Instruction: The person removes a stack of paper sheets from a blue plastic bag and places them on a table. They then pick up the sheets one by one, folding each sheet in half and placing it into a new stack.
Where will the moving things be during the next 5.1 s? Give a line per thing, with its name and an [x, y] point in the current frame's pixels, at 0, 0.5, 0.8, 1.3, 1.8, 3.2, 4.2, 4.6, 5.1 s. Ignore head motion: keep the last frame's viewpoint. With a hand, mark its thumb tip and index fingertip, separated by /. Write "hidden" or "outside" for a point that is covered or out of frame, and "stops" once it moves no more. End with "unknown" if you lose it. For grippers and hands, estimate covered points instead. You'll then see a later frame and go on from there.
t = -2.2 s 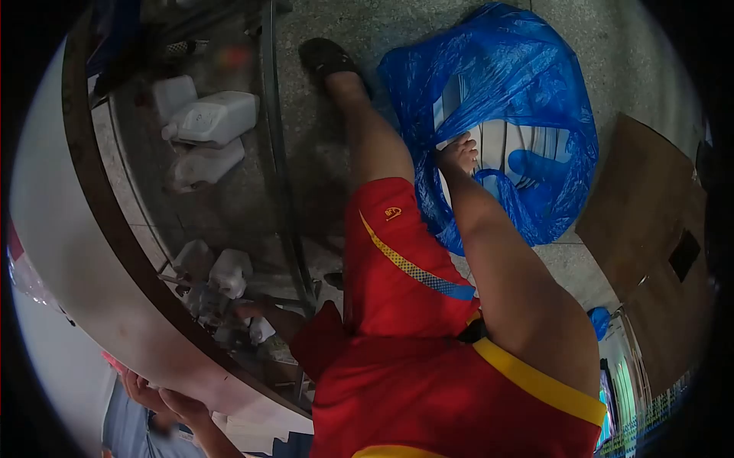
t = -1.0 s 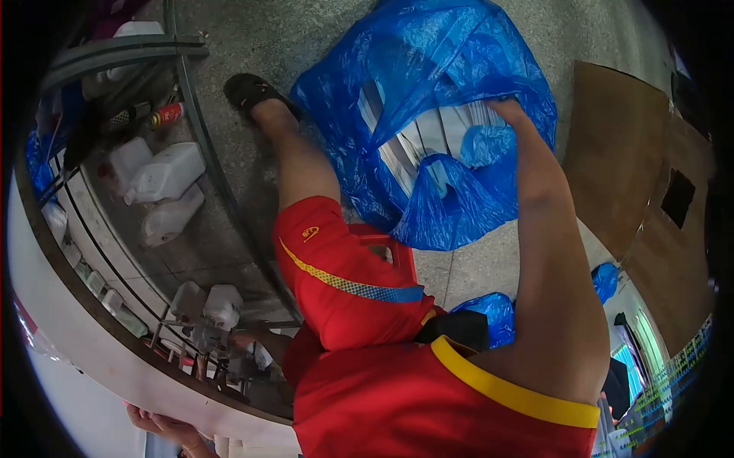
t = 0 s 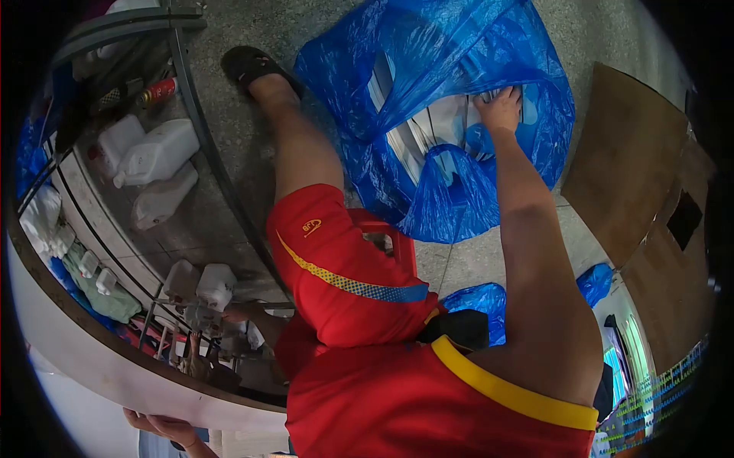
blue plastic bag: [442, 112] [442, 112] [442, 112] [442, 112] [442, 112] [442, 112] [406, 192] [334, 334] [321, 442]
stack of long paper sheets: [507, 112] [507, 112] [507, 112] [507, 112] [509, 103] [512, 101] [501, 240] [465, 346] outside
left hand: [147, 417]/[125, 402] [146, 418]/[126, 401] [144, 418]/[126, 401] [143, 419]/[127, 402] [144, 418]/[127, 402] [145, 420]/[127, 406] [139, 396]/[121, 394] [145, 413]/[134, 416] [375, 432]/[341, 367]
right hand: [470, 96]/[509, 81] [473, 91]/[511, 80] [473, 84]/[516, 79] [464, 87]/[508, 74] [472, 85]/[514, 71] [496, 80]/[512, 80] [516, 246]/[512, 207] [508, 337]/[512, 261] [472, 433]/[478, 388]

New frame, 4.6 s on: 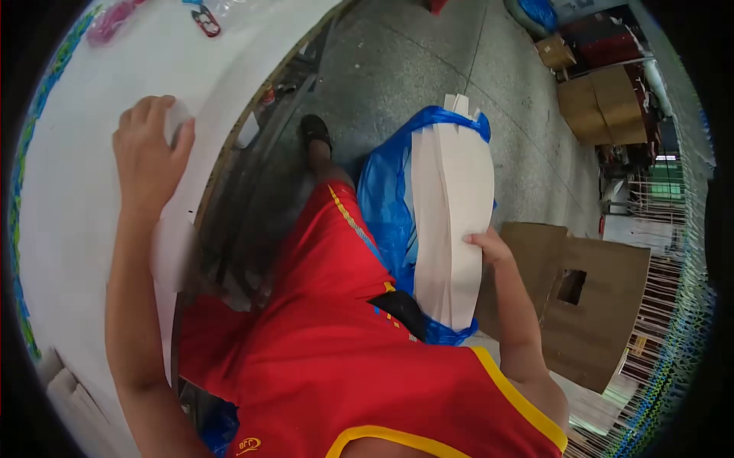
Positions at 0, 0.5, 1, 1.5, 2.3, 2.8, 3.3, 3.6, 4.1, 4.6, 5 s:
blue plastic bag: [392, 200] [376, 253] stops
stack of long paper sheets: [452, 218] [452, 217] [141, 75] hidden [53, 315] [53, 307] [47, 328] [44, 320] [45, 320] [46, 335] [46, 326]
left hand: [178, 120]/[170, 102] [412, 263]/[385, 225] [353, 257]/[224, 139] [30, 285]/[39, 236] [95, 306]/[94, 315] [88, 311]/[87, 320] [62, 327]/[62, 336] [57, 315]/[46, 308] [61, 314]/[46, 303] stops
right hand: [466, 239]/[459, 218] [474, 278]/[465, 237] [426, 291]/[403, 143] [32, 271]/[24, 219] [93, 274]/[57, 206] [97, 253]/[65, 190] [87, 272]/[45, 223] [89, 327]/[46, 292] [58, 322]/[30, 278] [59, 310]/[35, 280] [72, 263]/[52, 250]

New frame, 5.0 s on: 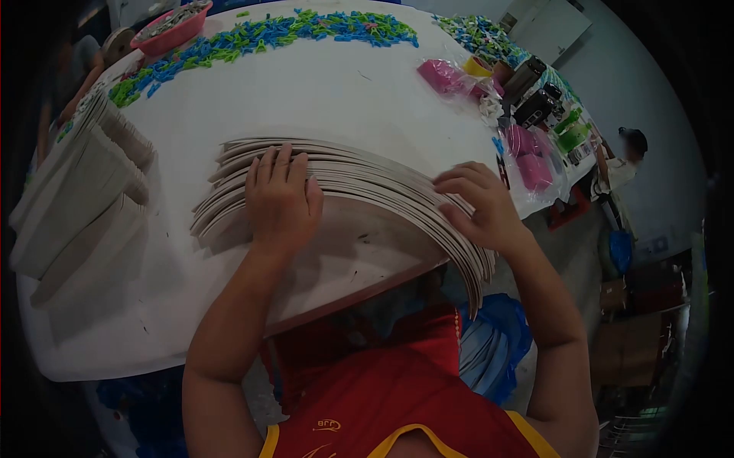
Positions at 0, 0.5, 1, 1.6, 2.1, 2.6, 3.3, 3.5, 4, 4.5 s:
stack of long paper sheets: [353, 183] [359, 183] [355, 182] [397, 192] [380, 188] [432, 186] [419, 201] [423, 202] [432, 206] [435, 207]
left hand: [311, 181]/[303, 155] [309, 183]/[301, 155] [312, 183]/[304, 153] [327, 186]/[319, 142] [297, 202]/[293, 135] [344, 162]/[324, 134] [319, 198]/[348, 142] [321, 192]/[345, 142] stops
right hand: [443, 217]/[438, 190] [430, 207]/[435, 203] [380, 149]/[379, 129] [439, 246]/[461, 189] [441, 229]/[464, 181] [514, 228]/[502, 203] [491, 222]/[498, 215] [501, 220]/[510, 208] [614, 405]/[610, 377] [616, 409]/[603, 393]

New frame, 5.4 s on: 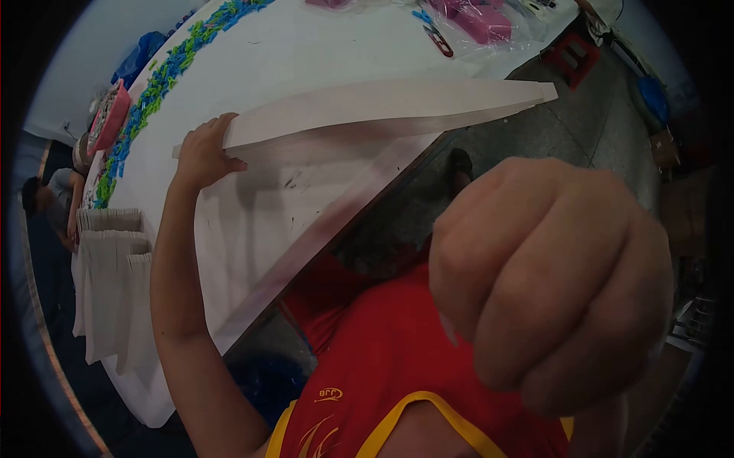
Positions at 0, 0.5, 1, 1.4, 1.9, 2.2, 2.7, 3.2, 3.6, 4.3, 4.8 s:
stack of long paper sheets: [358, 113] [359, 112] [354, 112] [365, 111] [368, 110] [360, 110] [360, 113] [363, 115] [340, 116] [336, 117] [346, 116]
right hand: outside/[492, 434] outside/[493, 410] [490, 212]/[494, 174] [494, 87]/[517, 81] [511, 89]/[529, 80] [517, 91]/[529, 90] [530, 92]/[540, 92] [540, 91]/[545, 92] [522, 92]/[527, 84] [501, 91]/[505, 99] [506, 91]/[508, 91]

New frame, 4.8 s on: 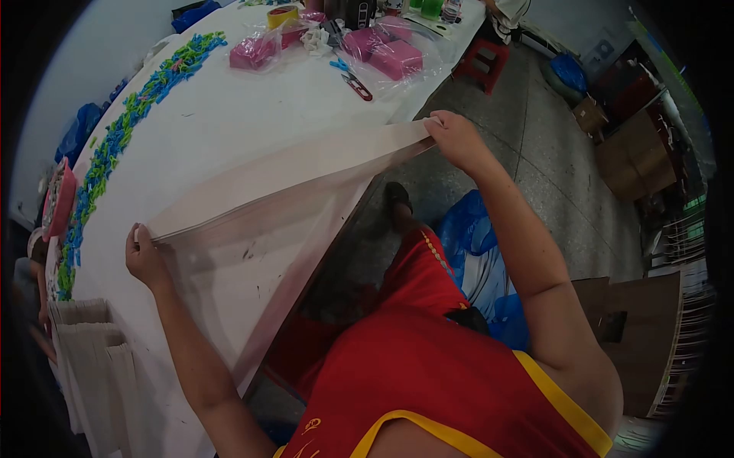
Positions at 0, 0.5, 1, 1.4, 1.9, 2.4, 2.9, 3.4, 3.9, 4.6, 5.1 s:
stack of long paper sheets: [287, 180] [286, 178] [295, 174] [296, 172] [294, 176] [285, 180] [263, 193] [262, 190] [270, 188] [278, 187] [259, 192]
left hand: [137, 227]/[136, 223] [137, 227]/[130, 225] [153, 220]/[146, 217] [152, 218]/[143, 216] [152, 218]/[142, 217] [148, 220]/[138, 222] [142, 222]/[147, 223] [148, 222]/[157, 229] [147, 223]/[158, 227] [134, 234]/[142, 228] [137, 222]/[148, 227]
right hand: [427, 122]/[428, 121] [428, 122]/[439, 122] [434, 124]/[439, 133] [434, 125]/[442, 128] [426, 130]/[429, 137] [419, 131]/[422, 141] [427, 127]/[425, 135] [430, 122]/[419, 127] [427, 120]/[419, 129] [415, 126]/[409, 131] [418, 117]/[410, 123]

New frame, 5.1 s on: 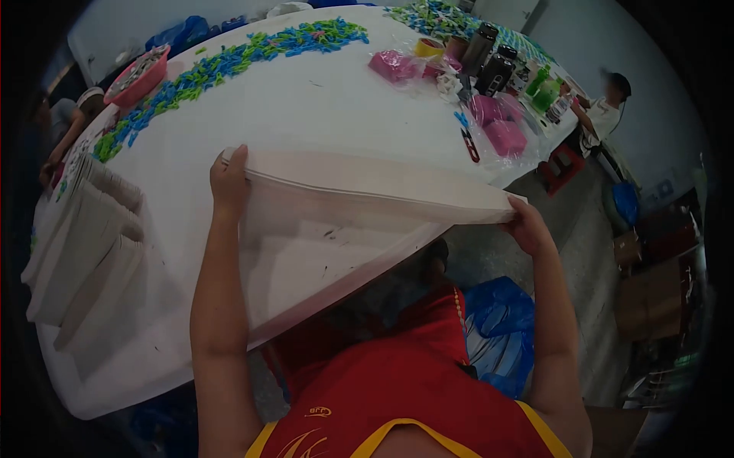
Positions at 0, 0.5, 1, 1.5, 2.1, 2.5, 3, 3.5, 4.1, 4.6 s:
stack of long paper sheets: [373, 189] [296, 199] [284, 222] [286, 226] [293, 227] [308, 228] [328, 216] [320, 216] stops
left hand: [240, 145]/[246, 155] [136, 203]/[145, 200] [161, 260]/[143, 236] [178, 281]/[168, 249] [182, 286]/[168, 251] [180, 290]/[169, 255] [149, 257]/[146, 250] [140, 247]/[139, 258] stops
right hand: [514, 196]/[502, 196] [465, 134]/[453, 138] [432, 163]/[430, 141] [433, 192]/[416, 161] [431, 186]/[420, 157] [434, 185]/[423, 162] [428, 166]/[437, 159] [423, 164]/[435, 162] stops

